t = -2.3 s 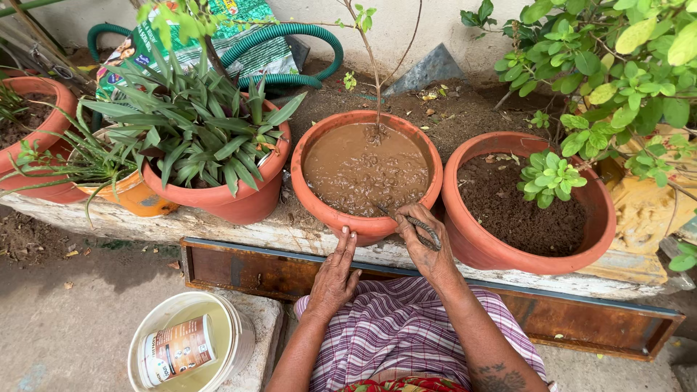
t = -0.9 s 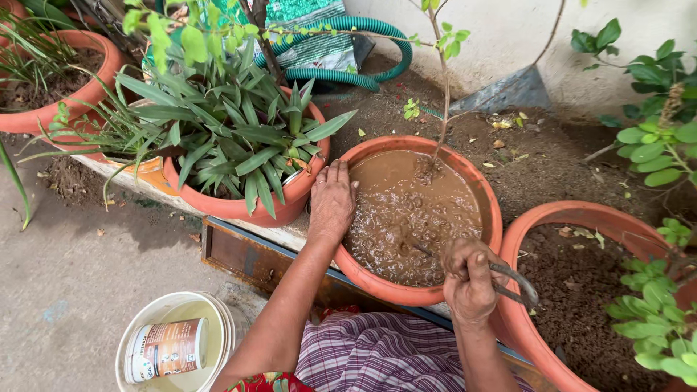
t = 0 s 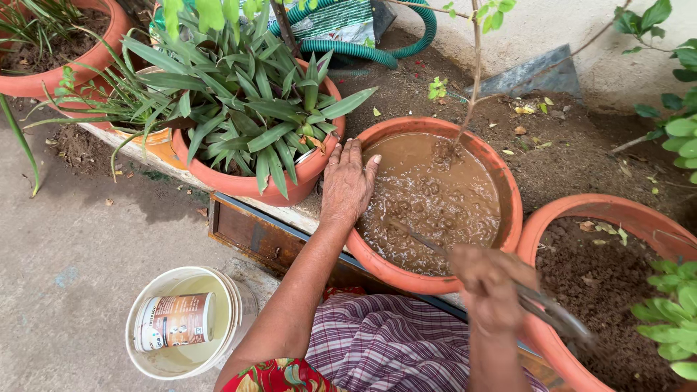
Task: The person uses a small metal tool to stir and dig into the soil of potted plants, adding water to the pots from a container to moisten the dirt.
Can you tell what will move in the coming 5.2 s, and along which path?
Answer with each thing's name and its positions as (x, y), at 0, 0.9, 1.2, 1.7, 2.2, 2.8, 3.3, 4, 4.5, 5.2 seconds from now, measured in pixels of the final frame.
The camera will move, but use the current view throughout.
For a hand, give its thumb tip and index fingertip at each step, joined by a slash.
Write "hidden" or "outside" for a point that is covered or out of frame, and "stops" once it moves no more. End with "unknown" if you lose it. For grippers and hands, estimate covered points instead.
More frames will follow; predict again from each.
metal rod with looped handle: (492, 281) outside outside outside outside outside outside outside outside outside
left hand: (377, 157)/(354, 139) (374, 158)/(352, 143) (377, 168)/(349, 142) (378, 177)/(348, 149) (582, 296)/(598, 254) (554, 269)/(561, 234) (547, 275)/(562, 236) (558, 264)/(564, 242) (531, 252)/(564, 227) (523, 260)/(552, 229)
right hand: (495, 276)/(477, 291) outside outside outside outside outside outside outside outside outside

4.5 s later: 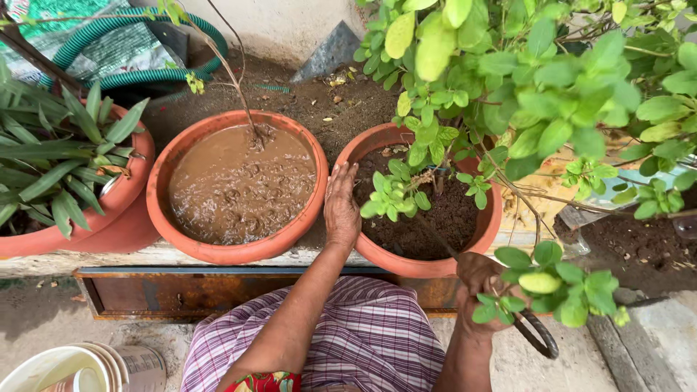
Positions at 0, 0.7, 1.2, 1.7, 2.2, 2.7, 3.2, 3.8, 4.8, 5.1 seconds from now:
metal rod with looped handle: (481, 281) (467, 271) (526, 300) (526, 269) (510, 238) (512, 241) (504, 261) (501, 287) (467, 261) (471, 262)
left hand: (344, 194)/(354, 164) (344, 203)/(352, 170) (353, 199)/(351, 173) (350, 202)/(354, 175) (350, 201)/(354, 180) (345, 203)/(353, 184) stops
right hand: (500, 286)/(481, 295) (466, 257)/(444, 265) (554, 302)/(528, 299) (544, 269)/(518, 269) (511, 232)/(491, 240) (516, 233)/(497, 244) (529, 258)/(508, 269) (542, 272)/(525, 287) (478, 257)/(473, 276) (474, 262)/(468, 278)

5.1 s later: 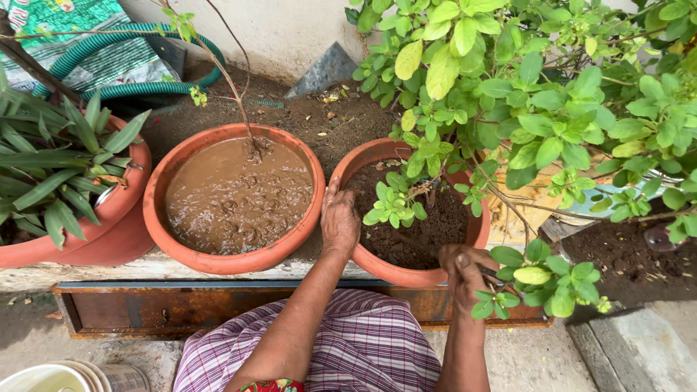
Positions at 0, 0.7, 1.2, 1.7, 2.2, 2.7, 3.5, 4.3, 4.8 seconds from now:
metal rod with looped handle: (462, 261) (442, 276) (392, 273) (304, 246) (297, 256) (300, 252) stops
small white and orange plastic tub: hidden outside outside outside outside outside outside (30, 261) (158, 219)
left hand: (345, 203)/(353, 192) (353, 227)/(357, 205) (312, 286)/(322, 258) outside/(27, 383) outside outside outside (31, 278)/(19, 268) (163, 225)/(173, 203)
right hand: (465, 261)/(459, 277) (437, 270)/(440, 285) (392, 279)/(385, 282) (297, 237)/(294, 252) (292, 244)/(287, 258) (292, 236)/(289, 252) (297, 240)/(291, 252) (285, 255)/(285, 254) (286, 256)/(288, 252)

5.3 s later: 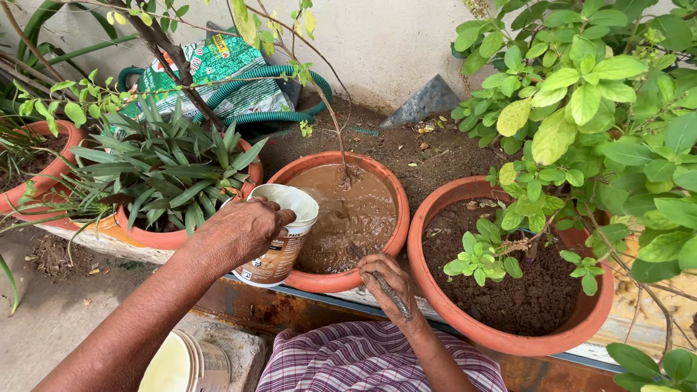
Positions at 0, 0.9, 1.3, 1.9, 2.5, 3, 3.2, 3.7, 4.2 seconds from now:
metal rod with looped handle: (377, 278) (370, 282) (411, 278) (388, 291) (399, 295) (382, 281) (378, 276) (375, 268) (375, 270)
small white and orange plastic tub: (273, 236) (252, 255) (254, 255) (350, 226) (412, 222) (422, 225) (430, 229) (466, 246) (459, 231)
left hand: (278, 237)/(288, 221) (262, 245)/(281, 231) (262, 251)/(279, 236) (334, 223)/(366, 218) (422, 260)/(426, 242) (437, 275)/(463, 258) (448, 279)/(478, 263) (492, 293)/(501, 277) (488, 285)/(490, 270)
right hand: (362, 276)/(361, 274) (353, 274)/(351, 272) (398, 273)/(395, 272) (373, 281)/(372, 276) (377, 281)/(375, 275) (379, 286)/(384, 264) (377, 289)/(382, 268) stops

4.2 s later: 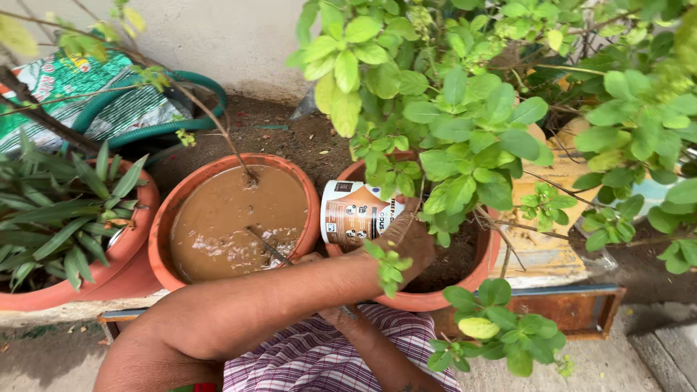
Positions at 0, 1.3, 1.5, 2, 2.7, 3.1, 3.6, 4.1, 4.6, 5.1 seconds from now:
metal rod with looped handle: (296, 269) (277, 287) (276, 289) (274, 296) (274, 292) (281, 282) (284, 280) (285, 281) (286, 280) (292, 272)
small white and orange plastic tub: (362, 215) outside outside outside outside (251, 130) (297, 131) (322, 92) (329, 90) (221, 168)
left hand: (399, 261)/(401, 246) outside outside outside outside (226, 192)/(262, 173) (337, 202)/(336, 184) (369, 173)/(381, 123) (372, 148)/(381, 121) (243, 196)/(259, 187)
right hand: (300, 286)/(300, 266) (269, 296)/(269, 287) (266, 297)/(268, 289) (263, 299)/(265, 296) (264, 299)/(268, 293) (265, 285)/(267, 282) (269, 280)/(273, 278) (271, 281)/(277, 279) (273, 280)/(274, 278) (280, 276)/(279, 271)

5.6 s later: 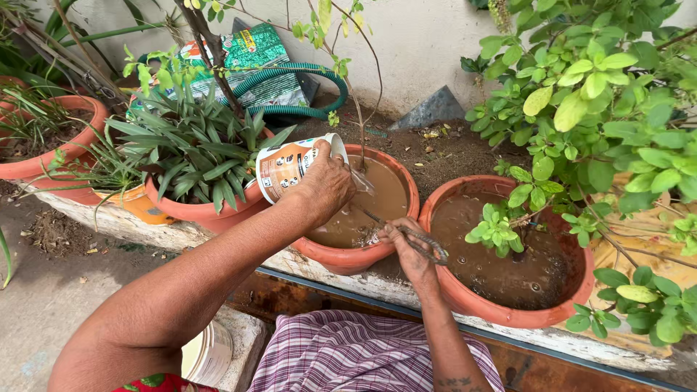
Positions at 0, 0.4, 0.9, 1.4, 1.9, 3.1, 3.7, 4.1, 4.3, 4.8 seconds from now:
metal rod with looped handle: (400, 232) (415, 231) (408, 241) (399, 248) (401, 257) (383, 257) (400, 256) (391, 261) (402, 250) (404, 254)
small white and orange plastic tub: (301, 167) (294, 165) (300, 172) (302, 176) (298, 179) (291, 185) (312, 182) (321, 182) (316, 182) (312, 203)
left hand: (332, 195)/(329, 186) (323, 194)/(323, 182) (329, 202)/(330, 189) (332, 200)/(333, 192) (328, 205)/(326, 196) (325, 208)/(326, 197) (343, 207)/(345, 198) (354, 211)/(354, 198) (352, 210)/(352, 195) (352, 227)/(352, 213)
right hand: (391, 228)/(387, 230) (405, 222)/(400, 221) (400, 239)/(399, 245) (388, 249)/(387, 253) (383, 249)/(383, 252) (369, 247)/(364, 251) (383, 251)/(383, 252) (378, 251)/(378, 253) (387, 245)/(386, 247) (391, 246)/(386, 249)

